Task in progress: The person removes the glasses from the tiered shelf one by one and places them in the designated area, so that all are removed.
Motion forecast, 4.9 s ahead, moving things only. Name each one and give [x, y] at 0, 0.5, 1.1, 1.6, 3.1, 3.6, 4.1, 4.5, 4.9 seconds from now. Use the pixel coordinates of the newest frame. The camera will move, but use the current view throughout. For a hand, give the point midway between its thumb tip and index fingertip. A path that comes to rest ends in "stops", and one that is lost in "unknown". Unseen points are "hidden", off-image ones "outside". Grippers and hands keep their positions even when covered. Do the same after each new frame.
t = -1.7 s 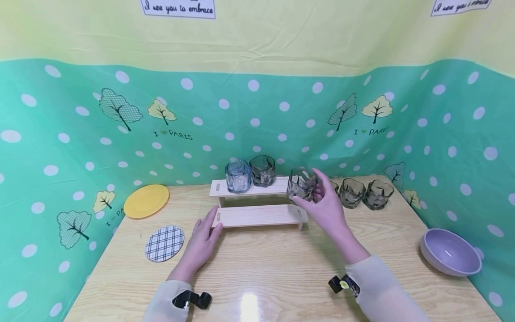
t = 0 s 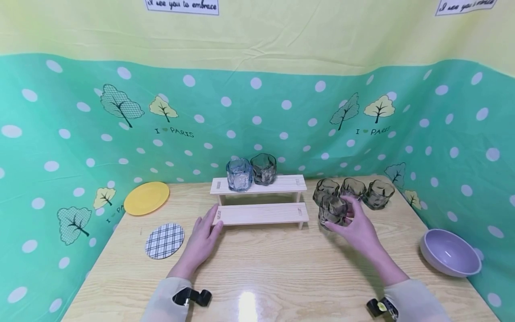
right hand: [332, 210] [330, 214] [329, 215] [329, 215] [289, 177] [271, 169] [265, 165] stops

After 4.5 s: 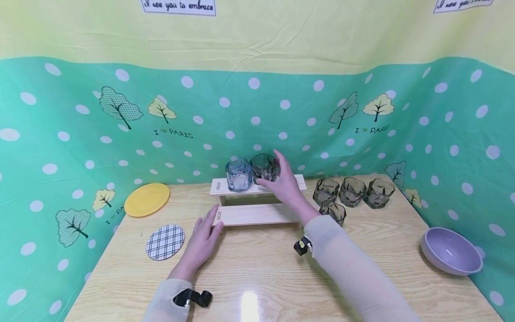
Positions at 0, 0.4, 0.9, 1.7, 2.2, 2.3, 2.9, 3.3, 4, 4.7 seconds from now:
smoky gray glass: [263, 169] [263, 169] [263, 169] [264, 170] [266, 171] [267, 171] [272, 175] [280, 180] [302, 189] [334, 190]
right hand: [263, 164] [262, 164] [261, 163] [261, 166] [262, 168] [263, 169] [268, 172] [276, 178] [299, 186] [331, 185]

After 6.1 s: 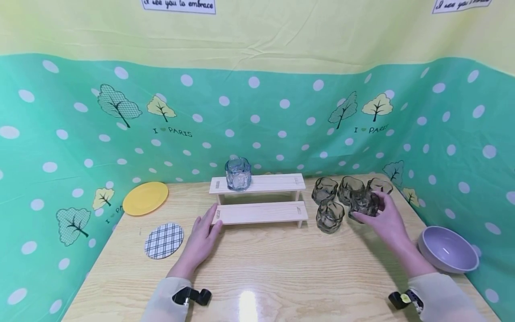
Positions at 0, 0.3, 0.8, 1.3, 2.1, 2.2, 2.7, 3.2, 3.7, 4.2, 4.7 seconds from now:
smoky gray glass: [364, 206] [363, 210] [362, 214] stops
right hand: [364, 203] [363, 209] [363, 212] [363, 214] [362, 209] [364, 204] [341, 182] [304, 177] [281, 175] [265, 173] [250, 170]

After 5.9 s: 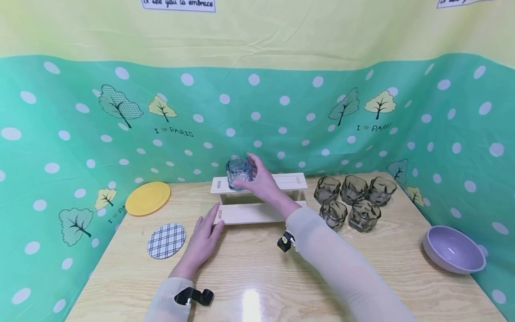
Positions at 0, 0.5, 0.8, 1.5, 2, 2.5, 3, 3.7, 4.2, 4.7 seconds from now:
blue glass: [240, 174] [240, 174] [240, 174] [242, 175] [252, 176] [274, 179] [302, 182] [348, 190] [379, 192] [402, 197]
right hand: [238, 168] [236, 168] [235, 168] [236, 169] [247, 171] [270, 173] [300, 177] [346, 184] [378, 186] [403, 191]

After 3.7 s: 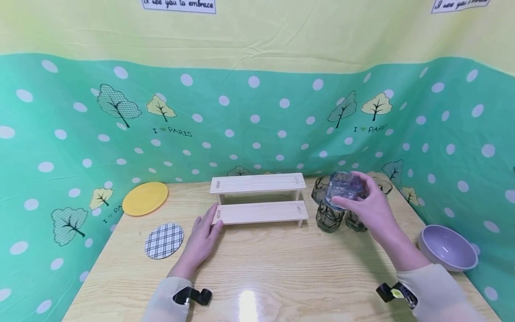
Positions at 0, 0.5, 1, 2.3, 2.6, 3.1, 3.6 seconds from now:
blue glass: [345, 191] [375, 192] [397, 197] [396, 213] [393, 213] stops
right hand: [343, 184] [374, 186] [398, 191] [400, 209] [397, 210] stops

